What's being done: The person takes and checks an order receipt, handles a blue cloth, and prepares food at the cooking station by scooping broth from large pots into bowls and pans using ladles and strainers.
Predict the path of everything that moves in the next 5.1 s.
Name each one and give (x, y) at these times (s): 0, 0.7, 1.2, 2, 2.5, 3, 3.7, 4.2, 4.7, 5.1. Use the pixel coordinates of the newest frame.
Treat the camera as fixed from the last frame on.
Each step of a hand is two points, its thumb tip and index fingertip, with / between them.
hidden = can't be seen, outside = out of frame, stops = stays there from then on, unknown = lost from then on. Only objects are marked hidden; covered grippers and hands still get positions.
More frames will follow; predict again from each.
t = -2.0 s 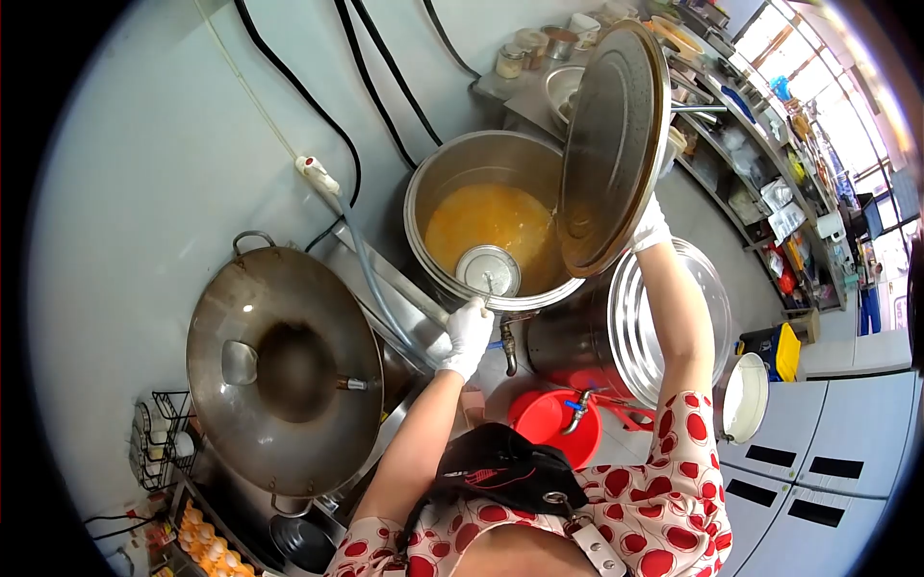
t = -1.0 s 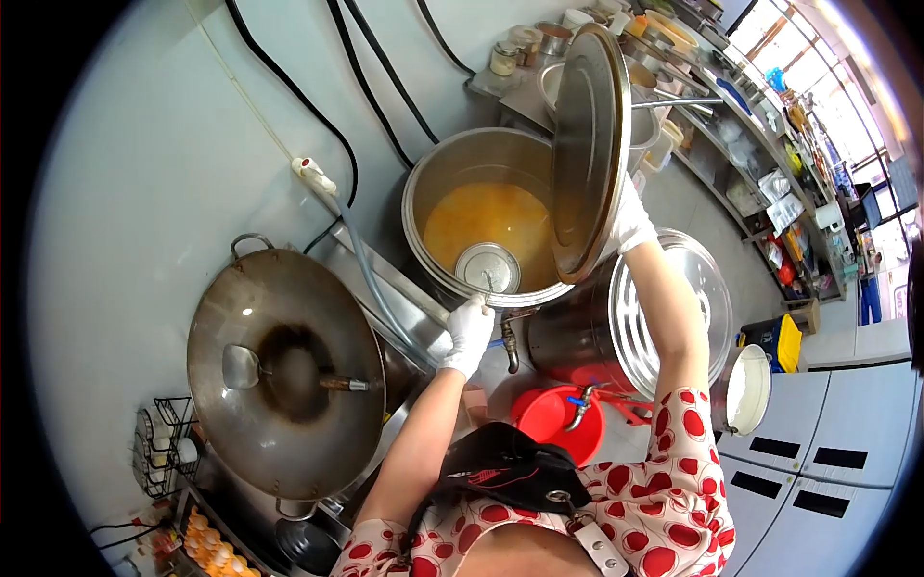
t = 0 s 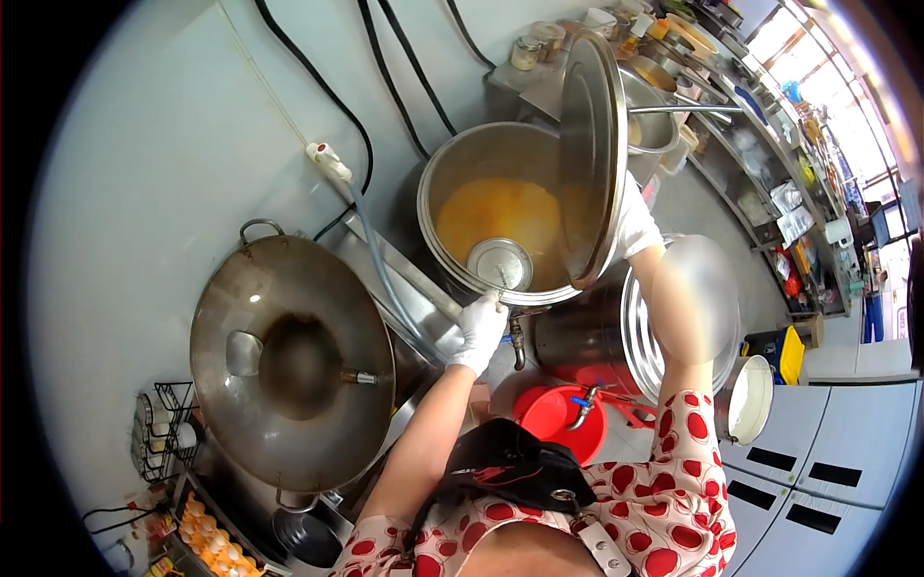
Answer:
large steel pot lid: (593, 159) (543, 189) (638, 251) (642, 235) (651, 235) stops
cylindrical steel strainer basket: (500, 267) (510, 266) (518, 265) (507, 261) (494, 256) (492, 249) (493, 247) (493, 232) (508, 216) (493, 222)
left hand: (498, 303)/(496, 302) (500, 302)/(498, 299) (499, 304)/(493, 304) (492, 284)/(493, 288) (517, 278)/(517, 280) (494, 316)/(496, 308) (455, 375)/(461, 372) (418, 428)/(425, 424) (389, 537)/(399, 540) (334, 571)/(339, 562)
right hand: (597, 154)/(583, 158) (567, 172)/(557, 159) (646, 228)/(645, 219) (652, 216)/(661, 210) (500, 267)/(502, 265) (500, 234)/(502, 238) (496, 229)/(502, 232) (508, 215)/(508, 216) (538, 186)/(529, 183) (530, 173)/(521, 172)

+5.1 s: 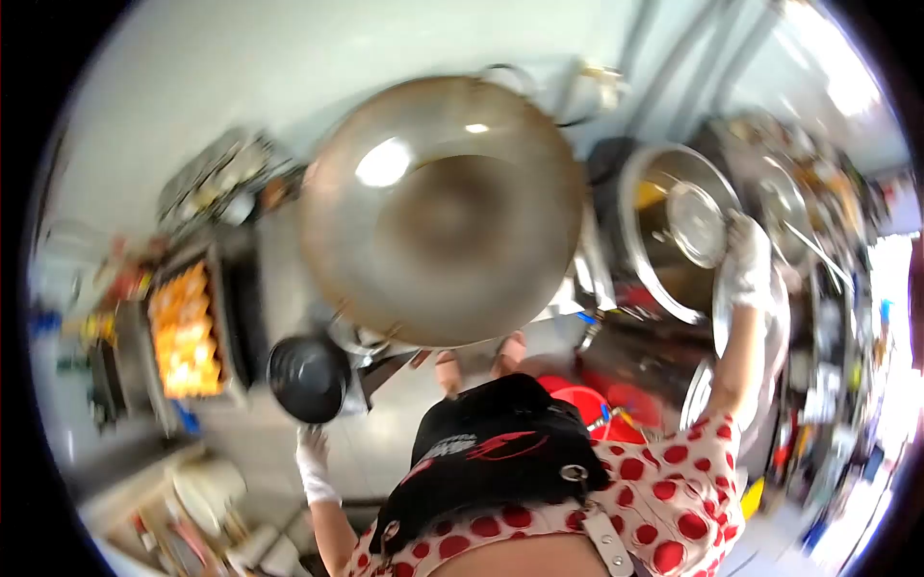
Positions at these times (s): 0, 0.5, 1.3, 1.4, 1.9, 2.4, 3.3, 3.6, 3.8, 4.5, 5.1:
cylindrical steel strainer basket: (690, 226) (691, 246) (693, 253) (692, 254) (695, 256) (694, 249) (698, 254) (697, 258) (699, 263) (699, 261) (715, 237)
black bowl: (308, 378) (298, 372) (255, 376) (281, 377) (580, 395) (627, 319) (629, 303) (630, 306) (629, 307) (631, 307) (644, 291)
left hand: (301, 429)/(309, 422) (292, 409)/(291, 406) (238, 418)/(236, 399) (254, 414)/(253, 396) (504, 396)/(518, 386) (589, 321)/(590, 320) (596, 305)/(589, 306) (597, 308)/(593, 311) (597, 309)/(593, 312) (596, 309)/(591, 314) (610, 294)/(604, 303)
right hand: (739, 217)/(732, 211) (747, 239)/(743, 239) (730, 275)/(726, 275) (729, 275)/(724, 274) (729, 269)/(722, 270) (739, 267)/(733, 261) (734, 281)/(723, 279) (721, 287)/(712, 285) (718, 295)/(711, 290) (721, 298)/(711, 294) (774, 228)/(767, 227)

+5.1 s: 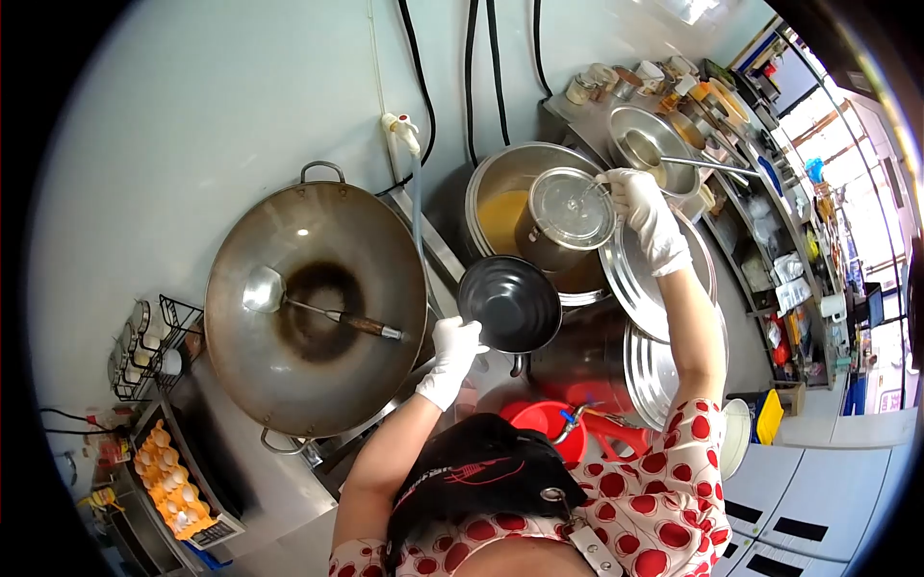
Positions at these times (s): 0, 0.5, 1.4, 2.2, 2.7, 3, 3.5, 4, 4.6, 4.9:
cylindrical steel strainer basket: (564, 216) (584, 179) (288, 538) (225, 506) (220, 504) (229, 502) stops
black bowl: (510, 304) (526, 263) (332, 524) (269, 498) (265, 490) stops
steel induction wok cooker: (436, 296) (436, 296) (436, 296) (436, 296) (436, 296) (436, 296) (436, 296) (436, 296) (407, 370) (397, 382)
left hand: (477, 323)/(472, 334) (496, 274)/(490, 286) (305, 533)/(311, 537) (270, 521)/(269, 517) (282, 548)/(282, 541) (338, 540)/(344, 539) (374, 478)/(378, 471) (339, 475)/(341, 471) (298, 434)/(300, 433) (293, 441)/(295, 441)
right hand: (610, 175)/(602, 179) (681, 116)/(659, 119) outside (181, 541)/(187, 546) (207, 539)/(209, 533) (348, 515)/(350, 511) (667, 332)/(669, 327) (667, 253)/(671, 245) (425, 308)/(416, 303) (415, 317)/(407, 311)

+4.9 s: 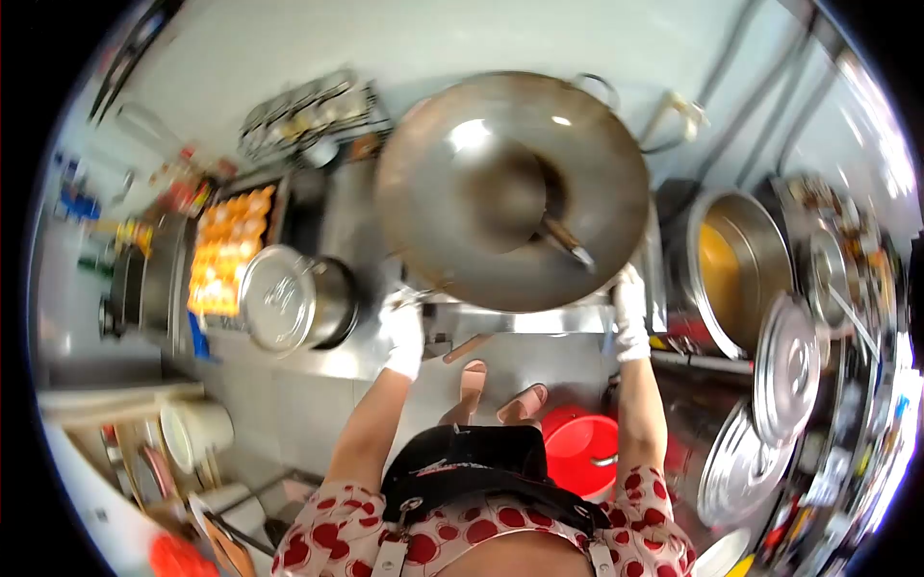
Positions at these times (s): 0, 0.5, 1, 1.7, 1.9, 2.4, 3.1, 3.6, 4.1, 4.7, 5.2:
large steel pot lid: (787, 369) (787, 369) (787, 369) (766, 337) (720, 302) (683, 274) stops
steel induction wok cooker: (520, 314) (563, 304) (537, 305) stops
left hand: (410, 293)/(412, 295) (441, 327)/(443, 329) (520, 375)/(520, 377) (503, 386)/(499, 391) (502, 384)/(497, 388) (483, 406)/(481, 409) (476, 395)/(471, 398) (550, 455)/(541, 454) outside outside (778, 540)/(778, 537)
right hand: (620, 264)/(612, 255) (640, 317)/(638, 318) (762, 351)/(762, 352) (787, 338)/(791, 327) (736, 300)/(741, 287) (697, 268)/(705, 254) (574, 553)/(578, 550) outside outside outside (790, 549)/(792, 541)

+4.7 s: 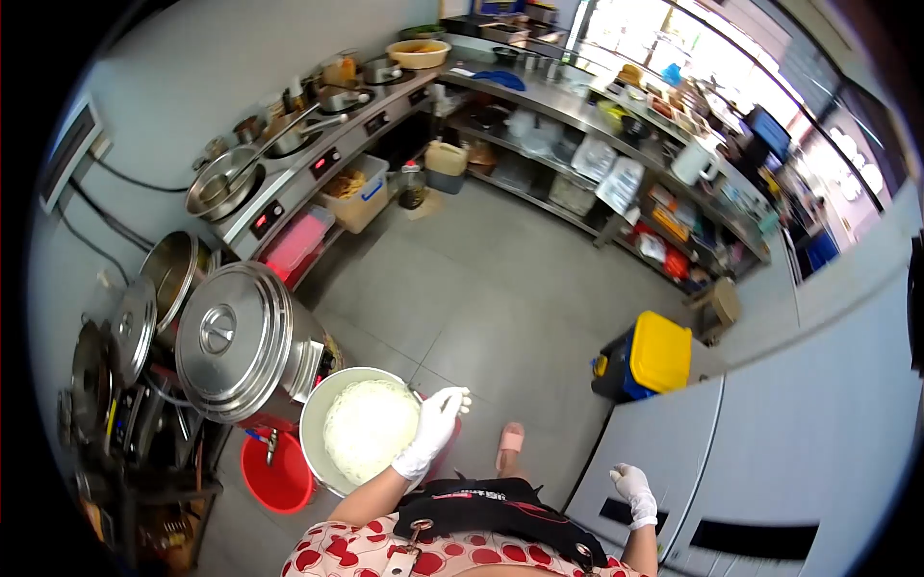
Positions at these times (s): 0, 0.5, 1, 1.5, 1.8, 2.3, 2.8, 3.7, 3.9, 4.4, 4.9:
long-handled steel ladle: (248, 162) (248, 162) (248, 162) (251, 168) (236, 161) (190, 234) (187, 291) (179, 260) (185, 259) (186, 256) (191, 227)
left hand: (457, 397)/(465, 393) (387, 318)/(392, 315) (347, 216)/(353, 215) (285, 214)/(290, 215) (259, 222)/(263, 224) (199, 247)/(202, 246) (188, 286)/(191, 286) (185, 278)/(188, 277) (187, 274)/(191, 273) (192, 270)/(196, 269) (200, 250)/(205, 247)
right hand: (611, 473)/(616, 467) (522, 271)/(516, 265) (387, 131)/(382, 146) (288, 110)/(285, 126) (270, 109)/(264, 118) (198, 177)/(193, 188) (173, 250)/(172, 258) (180, 217)/(175, 224) (184, 216)/(178, 227) (181, 222)/(180, 224) (192, 180)/(190, 185)

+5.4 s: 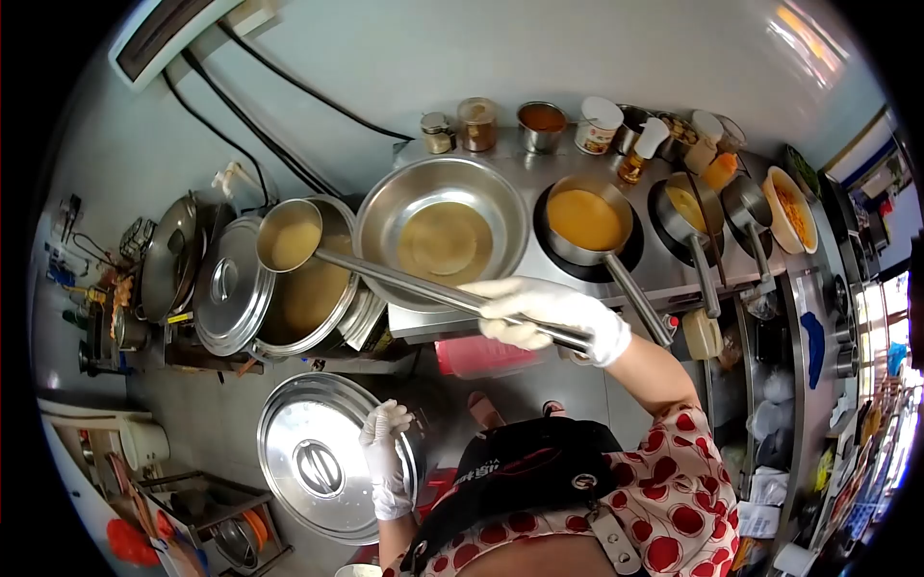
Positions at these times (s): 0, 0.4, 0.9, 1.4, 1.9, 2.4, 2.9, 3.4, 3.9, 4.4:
large steel pot lid: (232, 286) (232, 286) (232, 286) (232, 286) (232, 286) (232, 286) (236, 284) (251, 286) (273, 290) (241, 322)
long-handled steel ladle: (397, 277) (639, 255) (711, 250) (716, 245) (581, 217) (352, 248) (344, 240) (471, 231) (402, 191) (307, 273)
left hand: (380, 410)/(393, 404) (477, 389)/(487, 384) (548, 393)/(555, 389) (438, 332)/(431, 330) (423, 301)/(419, 294) (302, 322)/(294, 323) (233, 289)/(221, 287) (239, 286)/(231, 286) (256, 283)/(254, 290) (215, 333)/(219, 334)
right hand: (492, 312)/(455, 300) (731, 358)/(707, 319) (758, 347)/(750, 309) (767, 345)/(758, 308) (711, 309)/(677, 273) (447, 297)/(418, 259) (447, 289)/(428, 256) (575, 282)/(569, 276) (509, 237)/(503, 213) (337, 253)/(333, 254)

